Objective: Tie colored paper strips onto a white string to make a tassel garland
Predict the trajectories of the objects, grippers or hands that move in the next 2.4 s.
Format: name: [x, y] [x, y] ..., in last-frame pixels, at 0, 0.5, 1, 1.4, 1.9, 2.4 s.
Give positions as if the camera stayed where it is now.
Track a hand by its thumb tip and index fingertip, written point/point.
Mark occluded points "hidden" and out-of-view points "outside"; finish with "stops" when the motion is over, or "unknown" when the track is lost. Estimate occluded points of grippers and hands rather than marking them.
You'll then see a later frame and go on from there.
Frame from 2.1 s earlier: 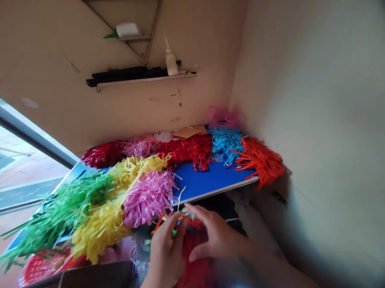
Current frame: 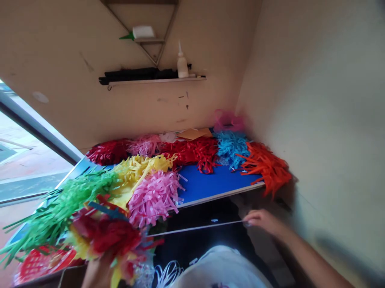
multicolored paper tassel bundle with white string: [109, 237] [235, 241] [224, 230] [181, 203] [209, 207] [211, 198]
right hand: [246, 222]/[241, 222] [203, 179]/[198, 179] [202, 209]/[199, 205] [218, 220]/[205, 236] [210, 254]/[213, 264] [203, 228]/[197, 227]

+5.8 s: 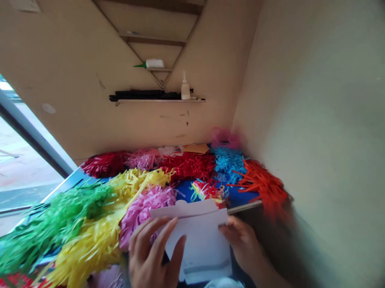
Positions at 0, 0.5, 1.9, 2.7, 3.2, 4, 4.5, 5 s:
white printed packaging card: [197, 242] [202, 236] [197, 235] [199, 246] [199, 244] [212, 269] [198, 266] [193, 275]
left hand: [181, 233]/[182, 221] [199, 224]/[199, 227] unknown
right hand: [221, 224]/[224, 235] [215, 236]/[213, 228] [199, 214]/[204, 200] [197, 230]/[197, 235] [199, 229]/[196, 230] [215, 265]/[207, 229] [211, 257]/[217, 239] [208, 270]/[212, 256]

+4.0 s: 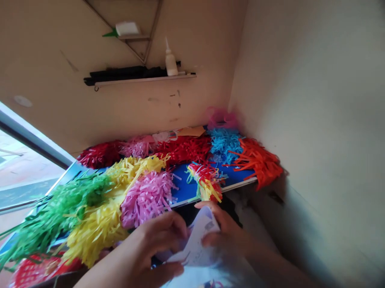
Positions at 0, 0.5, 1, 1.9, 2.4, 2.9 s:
white printed packaging card: [197, 244] [186, 242] [180, 250] [178, 249] [184, 243] [182, 251]
left hand: [177, 264]/[188, 249] [172, 273]/[188, 240] unknown
right hand: [201, 240]/[195, 209] [199, 233]/[205, 218] [194, 245]/[199, 233] [186, 250]/[193, 245] [195, 259]/[196, 249] [188, 267]/[188, 260]

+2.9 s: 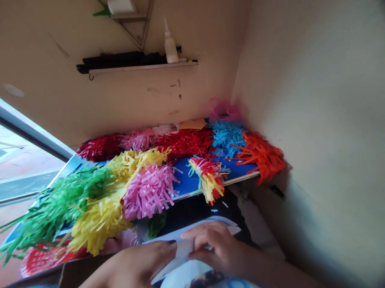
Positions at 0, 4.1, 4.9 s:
white printed packaging card: [185, 246] [178, 215] [148, 180]
left hand: outside/[183, 279] [166, 267]/[170, 249] [180, 248]/[183, 247]
right hand: [191, 261]/[192, 254] [210, 237]/[213, 224] [196, 214]/[206, 186]

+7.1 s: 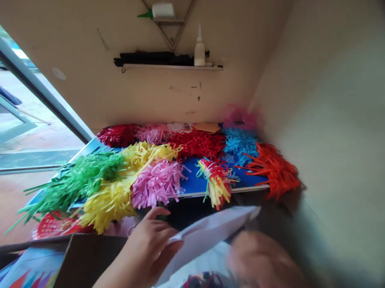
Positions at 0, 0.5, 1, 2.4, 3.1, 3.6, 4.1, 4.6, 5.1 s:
white printed packaging card: [203, 237] [220, 220] [213, 219] [211, 219] hidden hidden hidden [205, 234] [213, 247]
tan paper sheet: [206, 127] [206, 127] [206, 127] [206, 127] [206, 127] [205, 109] [221, 226] [215, 216] [219, 227]
left hand: [182, 245]/[181, 256] [201, 223]/[204, 212] [195, 204]/[197, 212] [195, 203]/[194, 207] unknown
right hand: [218, 283]/[209, 262] [240, 195]/[235, 199] [236, 198]/[231, 202] [232, 200]/[222, 208] [216, 133]/[215, 138] [207, 112]/[208, 113] [240, 210]/[233, 209] [228, 206]/[225, 197] [217, 208]/[213, 205]

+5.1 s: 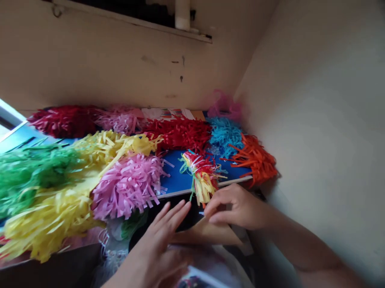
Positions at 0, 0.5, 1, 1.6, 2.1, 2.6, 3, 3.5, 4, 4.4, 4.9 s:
white printed packaging card: [205, 272] [199, 251] [180, 227] [197, 232] [200, 234] [188, 221] [191, 223] [191, 221] [183, 232] [179, 220] [206, 188]
tan paper sheet: [208, 233] [203, 222] [177, 194] [189, 205] [193, 208] [180, 196] [182, 195] [178, 196] [175, 200] [172, 191] [158, 227]
left hand: [180, 251]/[187, 233] [185, 235]/[189, 247] [164, 214]/[165, 223] [178, 223]/[177, 235] [180, 225]/[178, 240] [169, 217]/[167, 230] [173, 217]/[171, 230] [175, 217]/[174, 226] [166, 224]/[162, 225] [152, 217]/[144, 215] [141, 204]/[143, 193]
right hand: [209, 219]/[204, 216] [208, 208]/[198, 210] [194, 218]/[190, 217] [179, 194]/[177, 195] [185, 198]/[184, 200] [184, 235]/[186, 237] [182, 221]/[184, 226] [182, 219]/[182, 225] [201, 226]/[202, 219] [223, 220]/[220, 209] unknown

